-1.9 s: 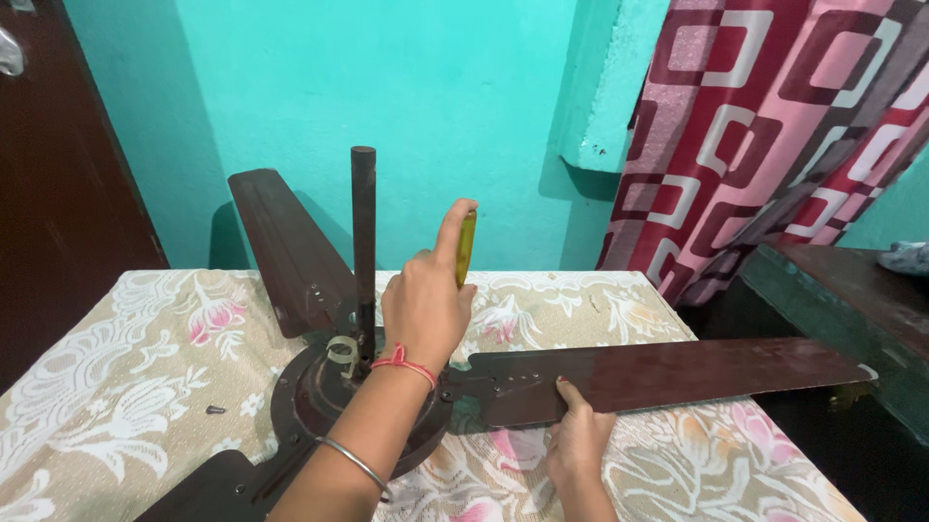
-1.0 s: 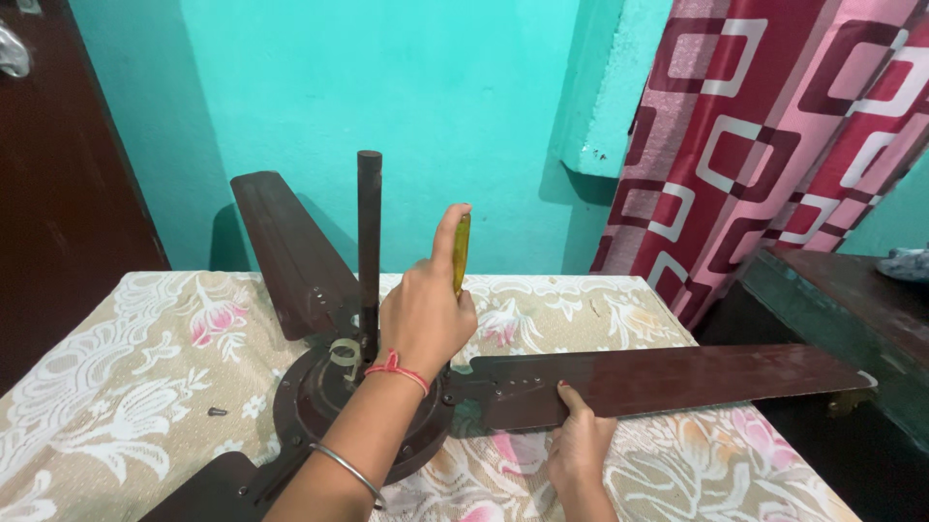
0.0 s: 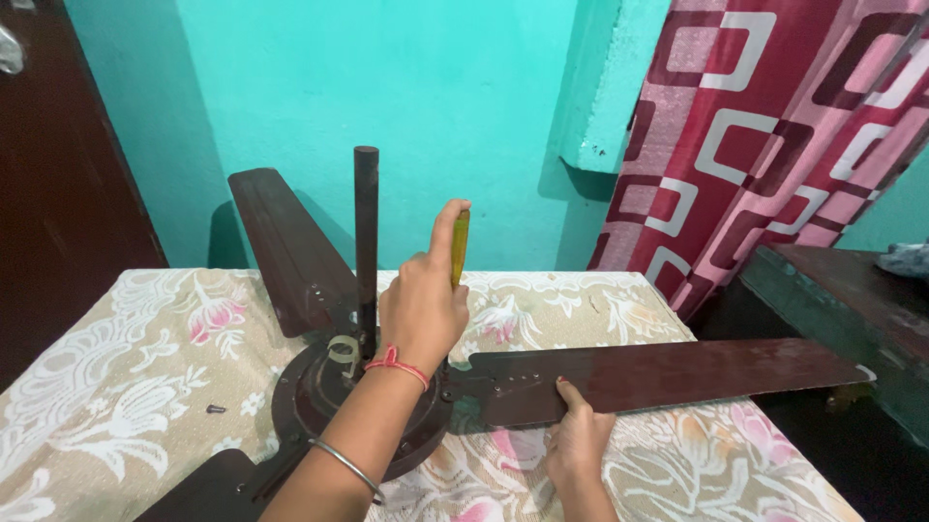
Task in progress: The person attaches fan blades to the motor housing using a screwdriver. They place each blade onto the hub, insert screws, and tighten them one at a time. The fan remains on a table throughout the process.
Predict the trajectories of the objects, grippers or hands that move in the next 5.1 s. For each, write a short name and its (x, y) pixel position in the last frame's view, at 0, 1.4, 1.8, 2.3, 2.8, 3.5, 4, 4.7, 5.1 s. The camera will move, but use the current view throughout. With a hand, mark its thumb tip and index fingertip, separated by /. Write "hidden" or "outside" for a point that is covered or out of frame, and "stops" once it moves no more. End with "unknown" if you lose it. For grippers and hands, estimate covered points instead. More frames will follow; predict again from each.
yellow-handled screwdriver: (457, 265) (454, 266) (452, 266) (450, 265) (471, 262) (457, 269) (503, 499) (509, 504) (509, 504)
left hand: (461, 293)/(458, 199) (459, 294)/(450, 198) (459, 297)/(450, 199) (460, 294)/(449, 196) (463, 293)/(469, 204) (459, 297)/(456, 203) (478, 496)/(499, 473) (446, 429)/(434, 369) (446, 425)/(435, 371)

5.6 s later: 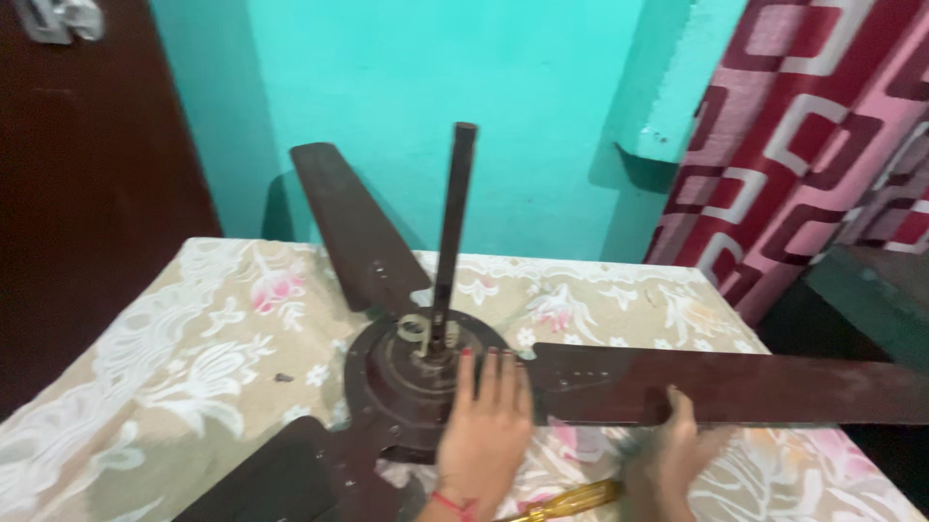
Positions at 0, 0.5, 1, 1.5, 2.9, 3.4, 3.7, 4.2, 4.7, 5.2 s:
yellow-handled screwdriver: (559, 506) hidden hidden hidden hidden (556, 454) (514, 360) (511, 286) (548, 272) (550, 267)
brown fan blade: (718, 387) (626, 392) (626, 392) (626, 392) (749, 385) (748, 390) (759, 399) (770, 400) stops
left hand: (516, 408)/(513, 362) (529, 415)/(518, 367) (491, 399)/(476, 364) (526, 408)/(514, 367) (579, 498)/(562, 491) (537, 474)/(517, 475) (459, 427)/(465, 368) (498, 324)/(491, 258) (543, 297)/(523, 250) (543, 294)/(519, 210)
right hand: (677, 391)/(731, 404) (417, 373)/(407, 344) (260, 397)/(249, 398) (386, 344)/(377, 329) (522, 381)/(521, 365) (522, 387)/(520, 371) (525, 390)/(523, 368) (519, 389)/(517, 366) (518, 391)/(517, 372) (517, 392)/(523, 374)

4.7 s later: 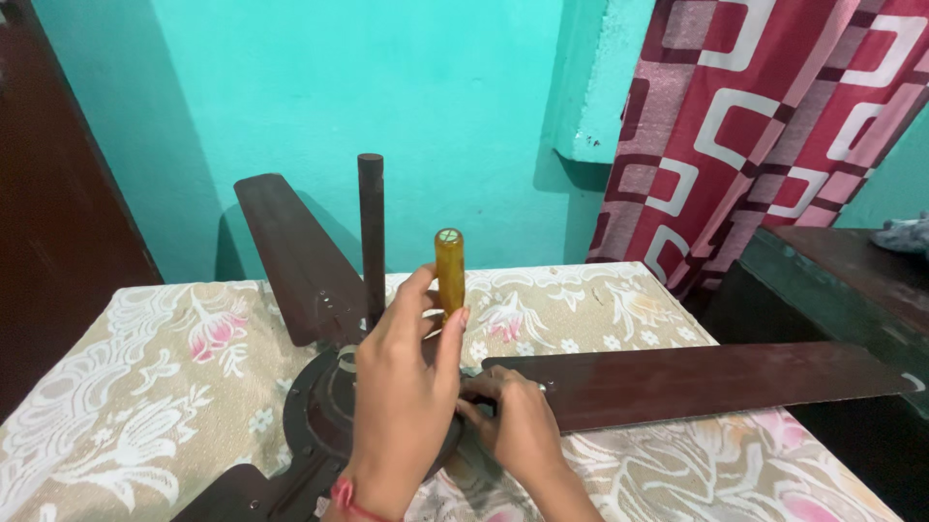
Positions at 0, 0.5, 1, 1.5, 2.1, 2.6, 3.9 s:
yellow-handled screwdriver: (451, 290) (456, 285) (462, 292) (466, 288) (460, 291) (464, 289) (473, 283)
left hand: (456, 314)/(432, 270) (460, 311)/(424, 230) (478, 308)/(446, 237) (481, 301)/(468, 220) (477, 311)/(457, 223) (479, 309)/(462, 219) (472, 315)/(471, 211)

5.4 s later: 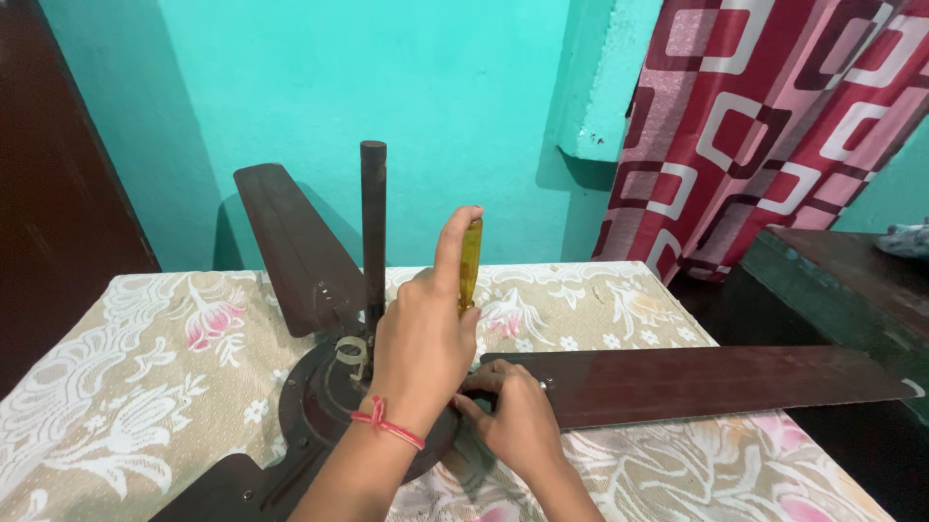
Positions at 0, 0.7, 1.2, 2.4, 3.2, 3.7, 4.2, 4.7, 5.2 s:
right hand: (459, 403)/(462, 387) (455, 403)/(460, 384) (461, 402)/(464, 386) (456, 404)/(464, 392) (531, 391)/(642, 411) (531, 390)/(539, 377) stops

